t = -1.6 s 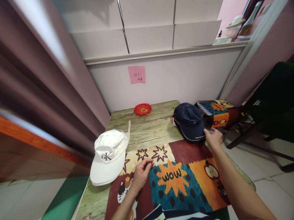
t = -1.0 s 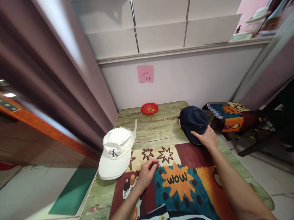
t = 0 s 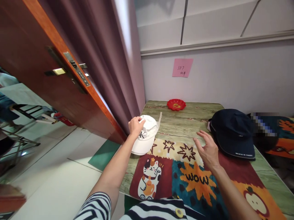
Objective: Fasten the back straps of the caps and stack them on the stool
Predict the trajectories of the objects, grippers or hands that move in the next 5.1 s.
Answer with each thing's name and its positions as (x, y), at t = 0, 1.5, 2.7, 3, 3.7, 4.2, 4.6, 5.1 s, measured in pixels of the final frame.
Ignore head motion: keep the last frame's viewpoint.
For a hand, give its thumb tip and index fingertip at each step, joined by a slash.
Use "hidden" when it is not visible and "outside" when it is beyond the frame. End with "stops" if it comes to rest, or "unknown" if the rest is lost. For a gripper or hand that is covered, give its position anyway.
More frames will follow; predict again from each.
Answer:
white cap with CK logo: (145, 134) (180, 144) (180, 139) (180, 138) (182, 140) (181, 138) (180, 136) (179, 136)
left hand: (144, 121)/(143, 121) (156, 124)/(171, 123) (178, 131)/(175, 132) (175, 129)/(174, 130) (178, 131)/(175, 129) (180, 130)/(179, 130) (179, 129)/(175, 128) (176, 128)/(173, 127)
right hand: (195, 138)/(197, 133) (205, 123)/(184, 120) (183, 138)/(183, 136) (187, 142)/(186, 141) (180, 130)/(181, 133) (184, 126)/(182, 130) (185, 129)/(184, 131) (182, 129)/(180, 132)

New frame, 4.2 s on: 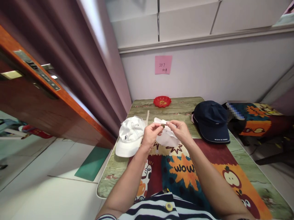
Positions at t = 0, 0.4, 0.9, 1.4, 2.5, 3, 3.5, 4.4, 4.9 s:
left hand: (164, 127)/(163, 127) (162, 126)/(159, 127) (160, 126)/(158, 125) (161, 127)/(159, 125) (159, 128)/(157, 128) (160, 129)/(157, 129) (161, 129)/(158, 129) stops
right hand: (167, 123)/(167, 127) (169, 126)/(168, 128) (166, 127)/(165, 130) (165, 127)/(163, 129) (165, 126)/(164, 128) (164, 129)/(164, 131) stops

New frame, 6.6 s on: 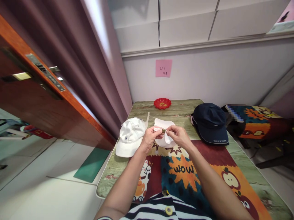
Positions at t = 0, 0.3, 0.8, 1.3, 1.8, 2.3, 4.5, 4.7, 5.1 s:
white cap with CK logo: (164, 134) (165, 135) (163, 136) (164, 136) (164, 136) (164, 136) (168, 145) (169, 148) (169, 144)
right hand: (166, 131)/(166, 134) (164, 131)/(165, 133) (166, 132)/(164, 131) (167, 133)/(168, 135) (166, 133)/(167, 135) (166, 132)/(167, 135) (179, 130)/(168, 129) (179, 132)/(167, 131) (184, 134)/(170, 135)

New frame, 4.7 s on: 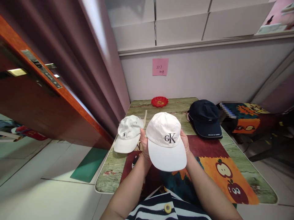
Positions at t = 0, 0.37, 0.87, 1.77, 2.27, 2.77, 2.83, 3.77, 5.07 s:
white cap with CK logo: (166, 141) (166, 137) (181, 114) (206, 116) (206, 114) (204, 115) (204, 115) (207, 119) (207, 119)
white cap with small polo logo: (128, 133) (128, 133) (128, 133) (128, 133) (128, 133) (128, 133) (128, 133) (132, 133) (133, 127)
left hand: (142, 128)/(162, 124) (145, 126)/(161, 122) (158, 137)/(166, 141) (166, 148)/(167, 148) (167, 148)/(167, 147) (168, 148)/(168, 147) (168, 148)/(168, 148) (129, 124)/(125, 123) (125, 115)/(124, 118)
right hand: (175, 127)/(164, 127) (180, 129)/(167, 130) (196, 122)/(195, 116) (217, 123)/(220, 124) (207, 118)/(226, 112) (198, 121)/(220, 113) (198, 122)/(220, 113) (158, 125)/(161, 121) (156, 127)/(151, 127)

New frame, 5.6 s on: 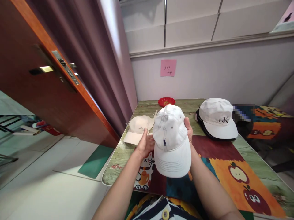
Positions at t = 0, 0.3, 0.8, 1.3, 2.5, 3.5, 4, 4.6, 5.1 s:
white cap with small polo logo: (171, 140) (168, 144) (167, 140) (169, 128) stops
left hand: (145, 127)/(155, 130) (141, 128)/(159, 123) (149, 119)/(160, 123) (158, 126)/(158, 124) (162, 127)/(162, 124) (163, 126)/(161, 122) (163, 126)/(162, 122) (165, 128)/(165, 124) (165, 128)/(164, 124)
right hand: (186, 118)/(168, 117) (187, 122)/(170, 119) (183, 117)/(172, 121) (181, 125)/(183, 126) (171, 121)/(169, 123) (168, 121)/(169, 126) (168, 124)/(170, 128) (168, 124)/(169, 128) (172, 124)/(173, 128)

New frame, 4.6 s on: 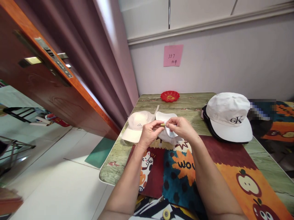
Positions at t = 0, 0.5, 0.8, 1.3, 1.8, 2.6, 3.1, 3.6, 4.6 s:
left hand: (164, 128)/(165, 124) (163, 128)/(163, 124) (165, 129)/(165, 125) (164, 129)/(164, 125) (162, 127)/(162, 122) (164, 129)/(163, 124) (165, 128)/(166, 123) (164, 128)/(164, 129) (152, 130)/(159, 125)
right hand: (167, 125)/(168, 129) (172, 125)/(172, 128) (168, 126)/(169, 129) (169, 126)/(170, 129) (173, 129)/(175, 130) (172, 126)/(173, 129) (172, 126)/(172, 129) (175, 129)/(175, 130) (189, 134)/(182, 127)

